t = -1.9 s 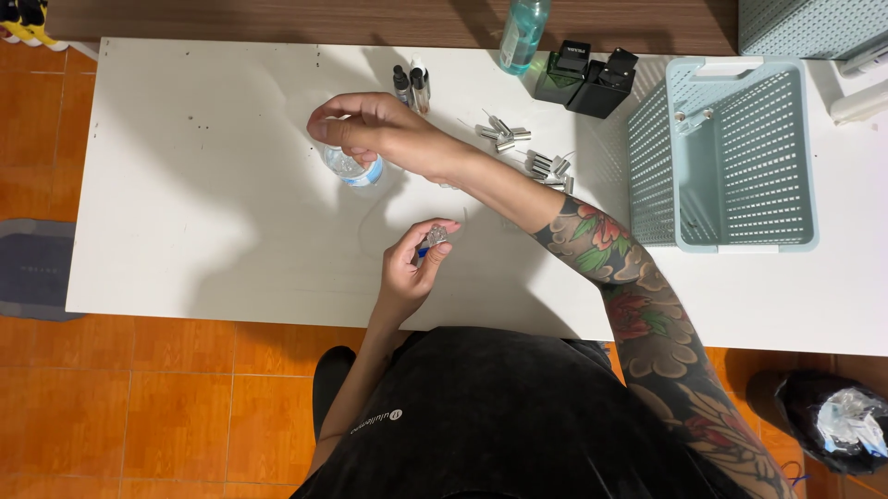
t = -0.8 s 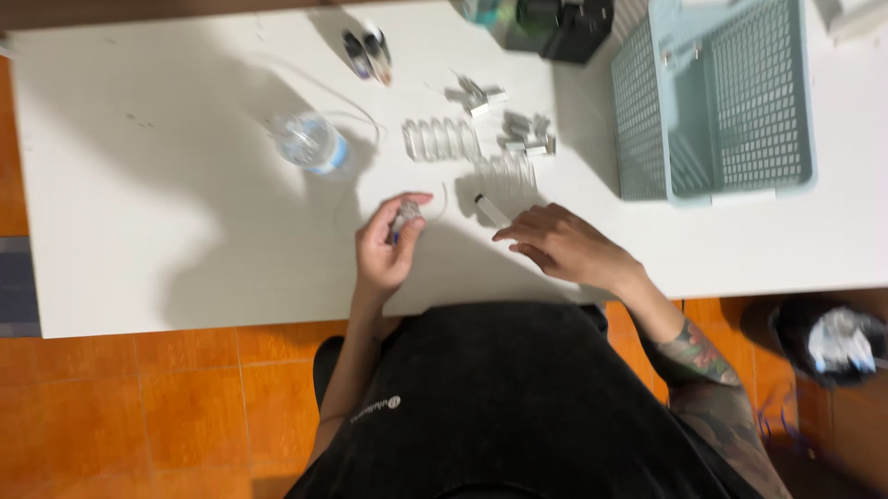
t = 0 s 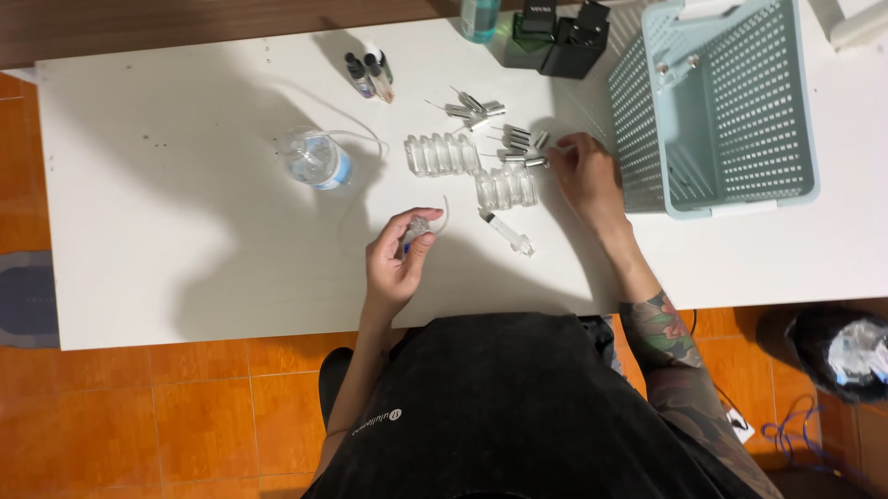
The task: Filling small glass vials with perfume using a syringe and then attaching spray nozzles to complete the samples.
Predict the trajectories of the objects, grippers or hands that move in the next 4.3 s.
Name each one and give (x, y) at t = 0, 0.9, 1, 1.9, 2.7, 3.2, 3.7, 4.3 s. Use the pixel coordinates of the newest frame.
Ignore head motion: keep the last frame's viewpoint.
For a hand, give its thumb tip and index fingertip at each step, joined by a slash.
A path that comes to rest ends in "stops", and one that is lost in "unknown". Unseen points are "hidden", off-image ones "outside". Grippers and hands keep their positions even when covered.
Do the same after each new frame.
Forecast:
small clear glass vial: (415, 229) (435, 231) (438, 231) (460, 232) (465, 236) stops
silver spray nozzle: (536, 162) (533, 175) (521, 191) (475, 234) (472, 244) (474, 248) hidden hidden
left hand: (429, 234)/(430, 214) (450, 235)/(452, 215) (454, 236)/(456, 216) (473, 242)/(476, 219) (478, 241)/(485, 224) (481, 242)/(485, 225) stops
right hand: (547, 153)/(555, 145) (551, 171)/(547, 156) (544, 179)/(539, 165) (500, 230)/(484, 230) (476, 245)/(484, 236) (481, 248)/(485, 245) (478, 254)/(486, 243) (482, 258)/(490, 245)

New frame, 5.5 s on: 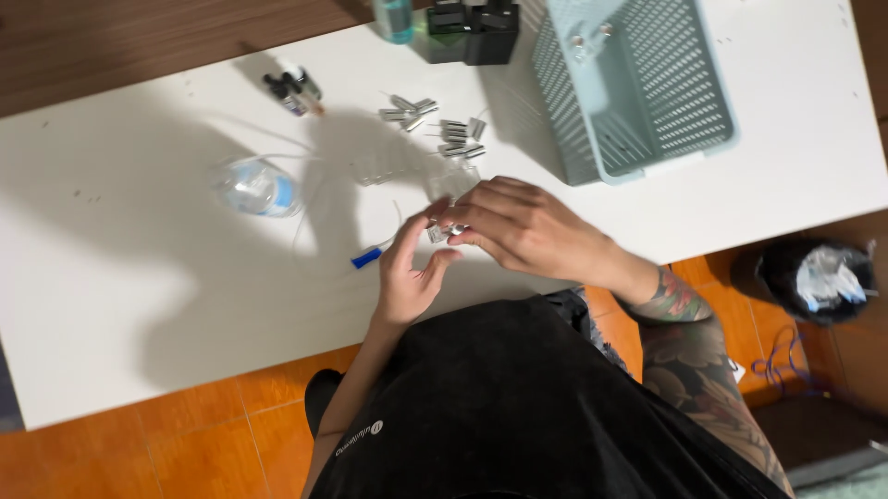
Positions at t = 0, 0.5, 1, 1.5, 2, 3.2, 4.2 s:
small clear glass vial: (437, 233) (548, 116) (623, 36) (623, 36) (613, 38) stops
silver spray nozzle: (455, 230) (568, 99) (634, 21) (633, 22) (626, 25) stops
clear plastic syringe: (465, 233) (465, 233) (465, 233) (465, 233) (465, 233) (471, 214) (460, 236)
clear tube with blue clamp: (366, 258) (366, 258) (366, 258) (366, 258) (366, 258) (385, 229) (357, 252)
left hand: (461, 248)/(440, 205) (391, 237)/(374, 206) (382, 232)/(367, 204) (382, 235)/(369, 206) (407, 239)/(392, 221) (389, 229)/(393, 230) (417, 239)/(421, 237)

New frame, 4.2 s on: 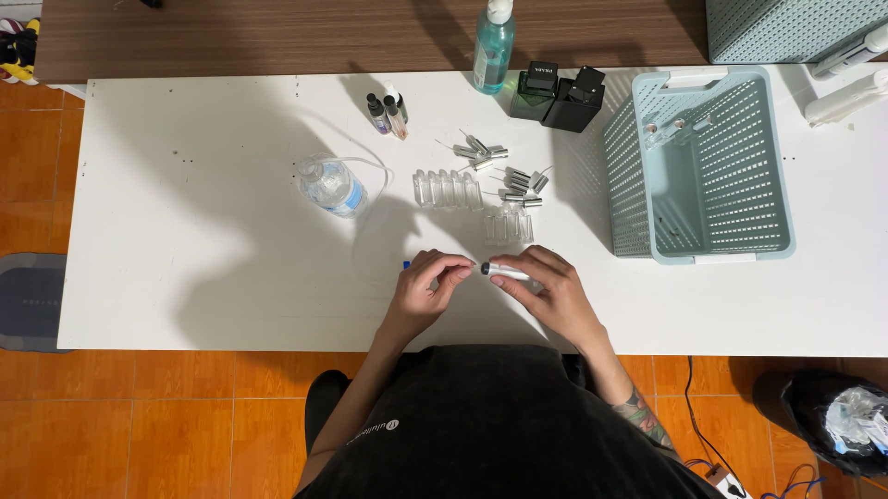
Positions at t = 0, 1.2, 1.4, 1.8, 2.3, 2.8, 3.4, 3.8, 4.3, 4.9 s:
clear tube with blue clamp: (408, 265) (409, 264) (409, 264) (414, 267) (413, 268) (415, 268) (441, 291) (423, 272) (444, 293) (417, 272)
left hand: (466, 266)/(471, 265) (468, 267)/(475, 266) (467, 270)/(474, 266) (470, 273)/(479, 270) (468, 272)/(476, 271) (475, 271)/(481, 267) (475, 277)/(484, 273) (478, 285)/(487, 279) (481, 282)/(486, 284) (484, 283)/(488, 287)
right hand: (492, 279)/(491, 265) (498, 279)/(496, 265) (497, 281)/(495, 266) (500, 283)/(499, 270) (500, 285)/(499, 271) (502, 281)/(502, 267) (502, 286)/(501, 273) (503, 290)/(499, 277) stops

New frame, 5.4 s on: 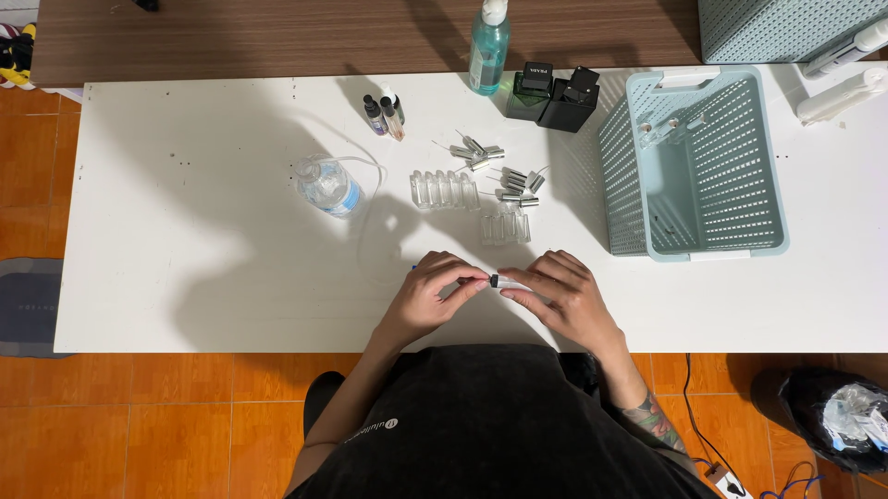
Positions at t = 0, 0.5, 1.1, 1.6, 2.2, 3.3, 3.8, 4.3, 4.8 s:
clear plastic syringe: (513, 284) (512, 283) (546, 272) (551, 273) (550, 272) (545, 271) (552, 268) stops
clear tube with blue clamp: (415, 268) (461, 281) (442, 260) (445, 266) (447, 257) stops
left hand: (483, 281)/(487, 279) (484, 284)/(485, 278) (453, 268)/(454, 257) (459, 272)/(458, 264) (453, 266)/(463, 250) (447, 270)/(451, 236) (431, 262)/(444, 245) (430, 262)/(432, 252) (432, 267)/(428, 254)
right hand: (502, 291)/(499, 275) (502, 290)/(500, 275) (529, 279)/(528, 261) (533, 277)/(530, 260) stops

